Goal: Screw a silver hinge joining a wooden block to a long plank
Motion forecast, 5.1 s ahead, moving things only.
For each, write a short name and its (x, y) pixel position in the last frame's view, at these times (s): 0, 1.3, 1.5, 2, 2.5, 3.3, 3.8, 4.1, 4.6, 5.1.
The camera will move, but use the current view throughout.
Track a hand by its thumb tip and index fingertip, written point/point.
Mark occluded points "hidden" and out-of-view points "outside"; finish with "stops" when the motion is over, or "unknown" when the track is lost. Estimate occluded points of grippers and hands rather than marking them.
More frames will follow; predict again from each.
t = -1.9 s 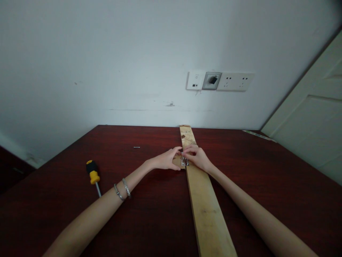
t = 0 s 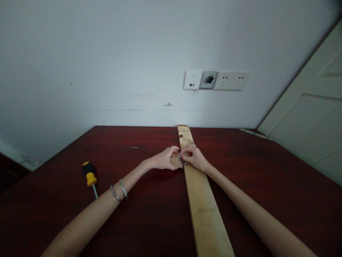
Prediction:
left hand: (177, 169)/(180, 152) (178, 169)/(180, 151) (177, 169)/(180, 152) (177, 169)/(180, 151) (177, 170)/(180, 147) (177, 172)/(181, 148) (176, 164)/(180, 147) (149, 138)/(151, 137) (133, 147)/(134, 148) (135, 149)/(135, 150)
right hand: (182, 155)/(180, 156) (182, 155)/(181, 156) (182, 156)/(181, 157) (182, 157)/(180, 156) (187, 148)/(184, 146) (186, 147)/(184, 146) (187, 147)/(184, 146) (187, 147)/(185, 147) (187, 148)/(185, 149) (187, 147)/(185, 150)

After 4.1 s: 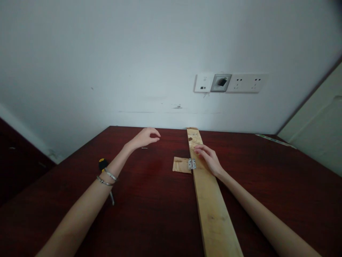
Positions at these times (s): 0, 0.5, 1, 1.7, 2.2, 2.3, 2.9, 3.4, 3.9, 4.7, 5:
small silver screw: (144, 148) (145, 148) (147, 148) (174, 143) (183, 148) (184, 149) (187, 151) (191, 150) (199, 150) (197, 153) (196, 153)
left hand: (159, 139)/(161, 138) (143, 147)/(144, 148) (145, 149)/(145, 150) (175, 141)/(175, 141) (183, 145)/(181, 148) (185, 146)/(183, 149) (186, 149)/(188, 151) (188, 153)/(190, 150) (185, 178)/(187, 154) (185, 175)/(188, 153) (185, 175)/(188, 152)
right hand: (197, 150)/(195, 150) (197, 151)/(195, 152) (197, 150)/(195, 153) (196, 151)/(194, 152) (196, 148)/(194, 147) (197, 148)/(193, 146) (193, 155)/(186, 153) (194, 151)/(190, 151) (199, 150)/(199, 150) (197, 153)/(196, 153) (196, 153)/(195, 153)

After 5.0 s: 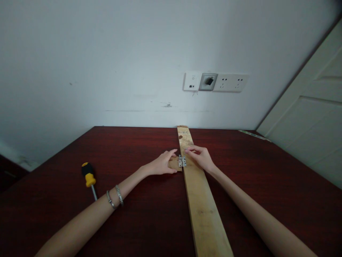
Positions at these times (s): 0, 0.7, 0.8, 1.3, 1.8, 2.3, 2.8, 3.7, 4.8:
small silver screw: (185, 151) (185, 154) (185, 155) (182, 161) (181, 162) (181, 162) (181, 163) (181, 157) (180, 158)
right hand: (186, 151)/(185, 151) (185, 154)/(185, 154) (184, 156)/(184, 156) (181, 161)/(181, 162) (180, 163)/(180, 163) (180, 164)/(181, 164) (181, 165)/(181, 163) (183, 157)/(181, 156) (180, 158)/(180, 158)

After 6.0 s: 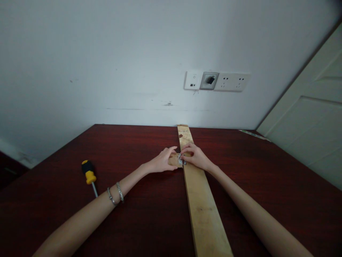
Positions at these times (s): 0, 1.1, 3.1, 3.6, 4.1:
yellow and black screwdriver: (90, 177) (90, 177) (82, 162) (142, 99) (196, 119)
right hand: (182, 156)/(180, 155) (190, 142)/(188, 143) (67, 158)/(81, 149) (137, 85)/(144, 78) (196, 112)/(202, 102)

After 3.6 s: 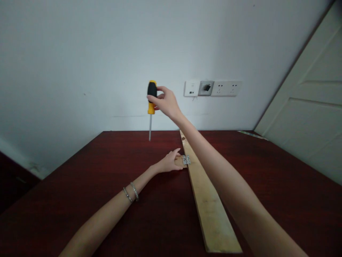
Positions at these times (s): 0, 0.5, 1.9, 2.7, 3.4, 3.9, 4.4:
yellow and black screwdriver: (151, 107) (197, 122) (190, 133) stops
right hand: (147, 96)/(152, 90) (197, 116)/(201, 107) (190, 130)/(194, 118) stops

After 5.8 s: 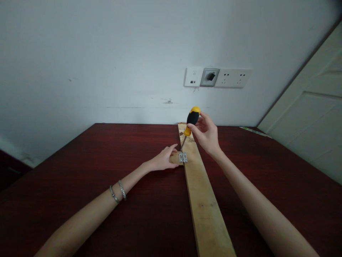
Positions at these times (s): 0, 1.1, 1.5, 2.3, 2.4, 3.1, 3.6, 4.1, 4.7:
yellow and black screwdriver: (189, 129) (186, 131) (185, 132) (182, 132) (182, 132) (184, 132) stops
right hand: (188, 127)/(194, 112) (186, 128)/(191, 113) (184, 130)/(190, 114) (180, 128)/(187, 109) (181, 127)/(185, 108) (182, 124)/(182, 109) (180, 123)/(178, 110) (183, 121)/(184, 105) (181, 125)/(179, 111)

